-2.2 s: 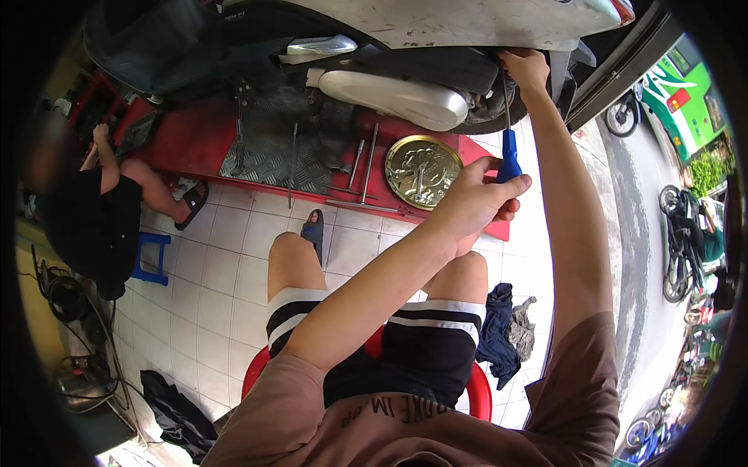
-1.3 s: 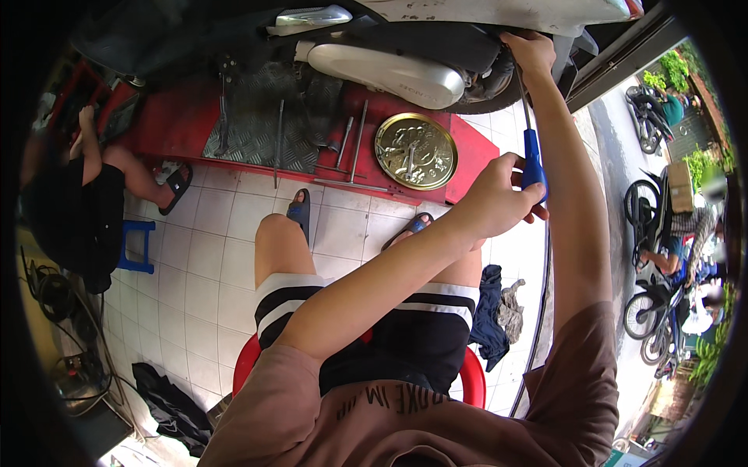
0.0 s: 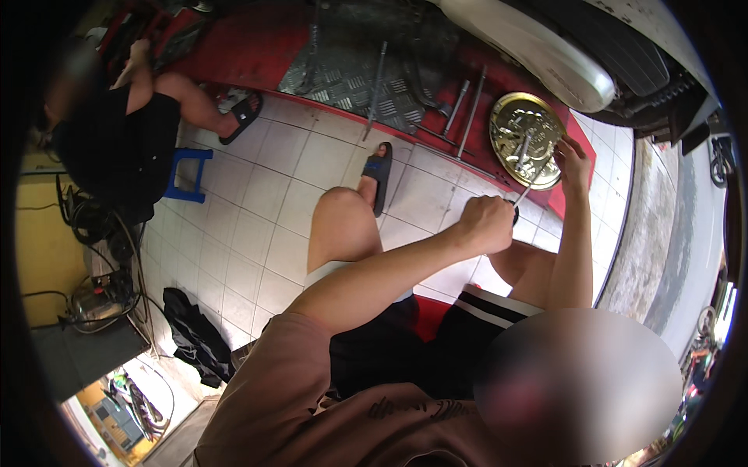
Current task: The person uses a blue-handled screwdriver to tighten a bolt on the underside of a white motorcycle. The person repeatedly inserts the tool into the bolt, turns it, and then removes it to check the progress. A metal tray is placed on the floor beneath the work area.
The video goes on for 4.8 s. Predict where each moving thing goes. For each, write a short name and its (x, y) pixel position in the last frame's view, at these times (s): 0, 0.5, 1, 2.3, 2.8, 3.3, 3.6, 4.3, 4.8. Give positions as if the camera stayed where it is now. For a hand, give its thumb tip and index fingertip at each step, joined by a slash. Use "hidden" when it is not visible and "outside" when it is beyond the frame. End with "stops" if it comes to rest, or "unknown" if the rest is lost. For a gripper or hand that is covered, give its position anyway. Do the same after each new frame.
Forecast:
blue-handled screwdriver: (521, 196) (474, 183) (478, 153) (516, 126) (544, 147) (586, 142) (607, 160) stops
left hand: (508, 223)/(496, 222) (461, 211)/(453, 207) (477, 190)/(468, 186) (512, 171)/(503, 136) (534, 191)/(531, 147) (535, 187)/(538, 139) (515, 175)/(521, 135) (600, 60)/(598, 1) (598, 37)/outside
right hand: (559, 140)/(558, 134) (518, 156)/(519, 165) (513, 156)/(512, 159) (519, 135)/(507, 129) (533, 164)/(520, 144) (577, 150)/(568, 135) (603, 163)/(592, 155) (605, 160)/(595, 153) (610, 161)/(597, 153)

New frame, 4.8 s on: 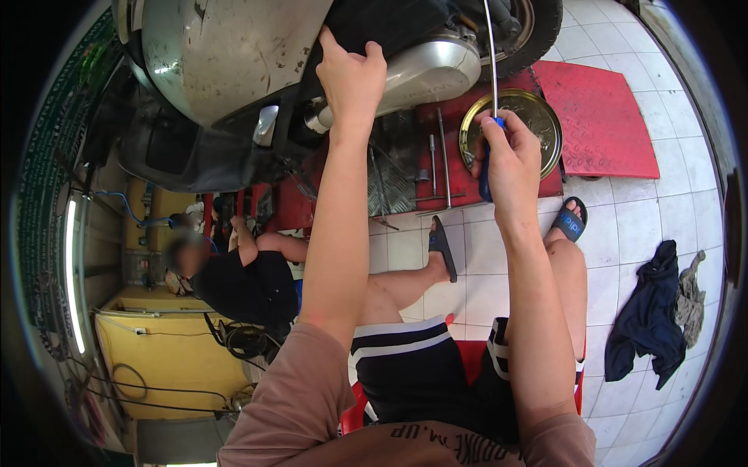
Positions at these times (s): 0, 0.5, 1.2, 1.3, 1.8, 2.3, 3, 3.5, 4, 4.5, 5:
blue-handled screwdriver: (496, 107) (467, 118) (419, 139) (424, 137) (425, 140) (389, 146) (362, 146) (347, 140) (356, 132) (346, 124) (349, 113)
left hand: (372, 44)/(319, 30) (371, 50)/(324, 33) (372, 52)/(326, 30) (372, 52)/(326, 30) (369, 49)/(333, 31) (367, 57)/(334, 33) (370, 49)/(322, 22) (363, 54)/(319, 31) (375, 47)/(327, 23) (378, 52)/(330, 29) (316, 162)/(347, 197)
right hand: (485, 115)/(475, 121) (472, 134)/(450, 130) (426, 164)/(420, 137) (428, 164)/(419, 142) (438, 163)/(422, 139) (394, 169)/(385, 136) (362, 163)/(358, 121) (343, 158)/(346, 111) (352, 152)/(353, 112) (353, 131)/(329, 134) (349, 117)/(341, 131)

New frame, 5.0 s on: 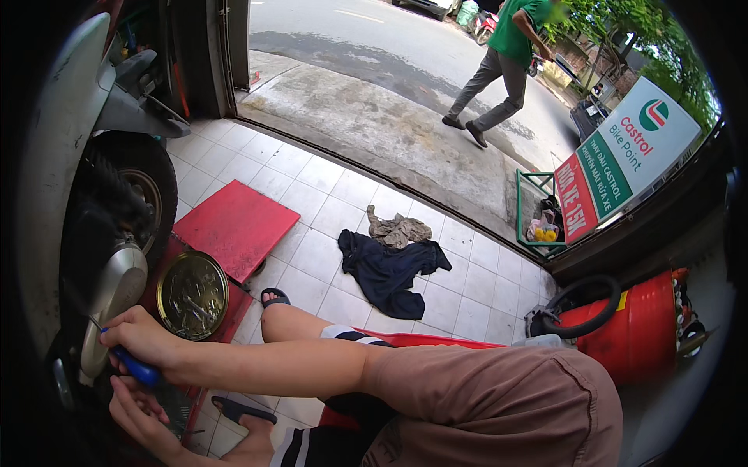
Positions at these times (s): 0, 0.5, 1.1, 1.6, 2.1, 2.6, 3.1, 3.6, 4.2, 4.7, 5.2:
blue-handled screwdriver: (103, 330) (98, 343) (96, 333) (91, 342) (94, 350) (100, 352) (95, 347) (100, 341) (96, 344) stops
left hand: (109, 377)/(141, 392) (130, 367)/(138, 368) (123, 375)/(144, 375) (134, 401)/(172, 378) (146, 377)/(163, 397) (139, 385)/(152, 398) (124, 391)/(157, 393) (133, 383)/(162, 380) (132, 392)/(152, 374) (146, 393)/(164, 380) (150, 387)/(152, 387)
right hand: (104, 333)/(106, 347) (89, 337)/(100, 361) (94, 342)/(109, 358) (116, 332)/(97, 342) (108, 351)/(107, 366) (110, 349)/(114, 364) (121, 339)/(106, 356) (112, 313)/(103, 341) (113, 328)/(106, 351) (106, 328)/(104, 350) (107, 330)/(102, 361)

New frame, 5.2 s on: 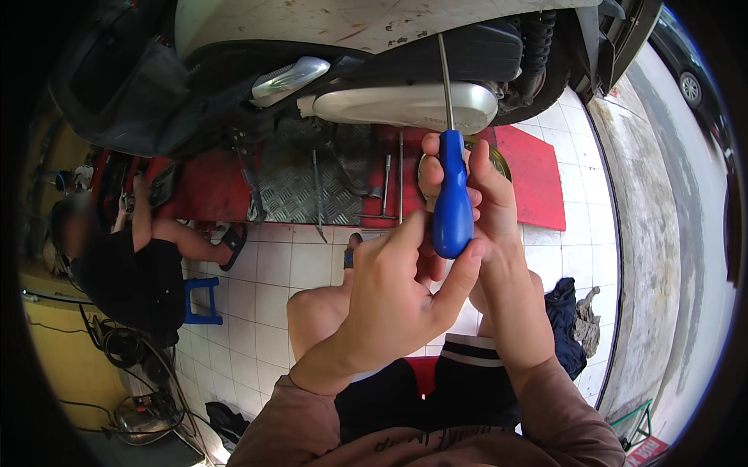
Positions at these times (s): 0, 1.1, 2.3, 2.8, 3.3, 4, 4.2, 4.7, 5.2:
blue-handled screwdriver: (451, 131) (449, 140) (460, 136) (450, 146) (446, 144) (445, 150) (444, 146) (441, 146) (437, 148)
left hand: (483, 244)/(458, 232) (481, 235)/(449, 247) (488, 239)/(453, 236) (470, 239)/(461, 240) (459, 238)/(457, 225) (458, 247)/(445, 216) (463, 251)/(457, 217) (470, 248)/(456, 207) (457, 257)/(424, 202)
right hand: (487, 142)/(423, 139) (486, 161)/(429, 145) (497, 171)/(452, 150) (497, 163)/(430, 156) (468, 170)/(423, 152) (457, 171)/(425, 160) (472, 167)/(425, 151) (458, 165)/(423, 152) (453, 163)/(416, 154)

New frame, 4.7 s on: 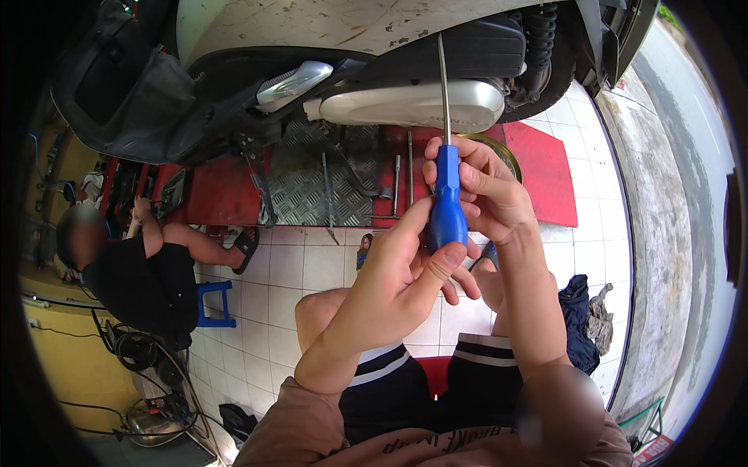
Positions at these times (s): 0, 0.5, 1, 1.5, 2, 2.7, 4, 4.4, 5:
blue-handled screwdriver: (448, 145) (444, 147) (440, 138) (445, 139) (453, 145) (465, 138) stops
left hand: (479, 248)/(466, 206) (466, 257)/(432, 202) (460, 242)/(451, 190) (464, 251)/(436, 209) (474, 251)/(447, 191) (481, 264)/(451, 204) (465, 260)/(488, 221) (472, 265)/(472, 219) (465, 261)/(485, 221)
right hand: (466, 163)/(431, 152) (461, 162)/(423, 154) (464, 165)/(422, 149) (476, 168)/(426, 153) (479, 162)/(427, 153) (499, 167)/(441, 155) (497, 167)/(437, 145) (490, 173)/(430, 148) (502, 170)/(435, 158)

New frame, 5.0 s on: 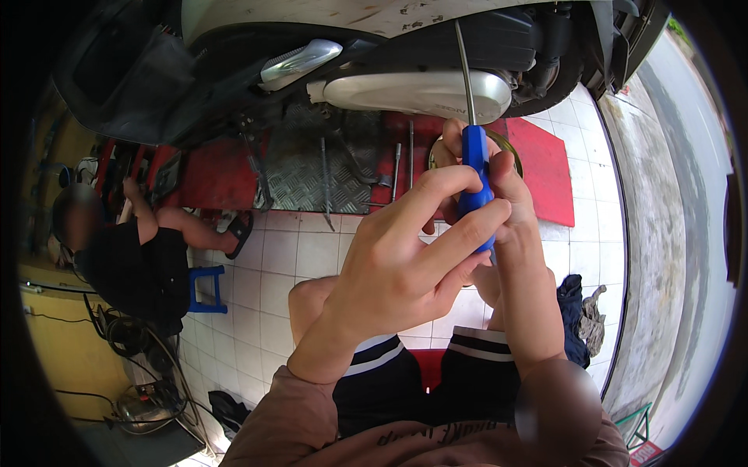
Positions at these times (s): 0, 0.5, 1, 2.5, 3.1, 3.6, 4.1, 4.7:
left hand: (473, 250)/(498, 209) (473, 254)/(508, 196) (482, 247)/(491, 190) (503, 251)/(493, 179) (499, 247)/(483, 192) (489, 251)/(480, 191) (493, 252)/(469, 185) (490, 247)/(482, 183)
right hand: (516, 159)/(445, 143) (545, 156)/(460, 139) (532, 153)/(455, 137) (531, 160)/(481, 157) (526, 159)/(472, 150) (515, 156)/(457, 150) (512, 155)/(456, 153) (501, 160)/(442, 132)

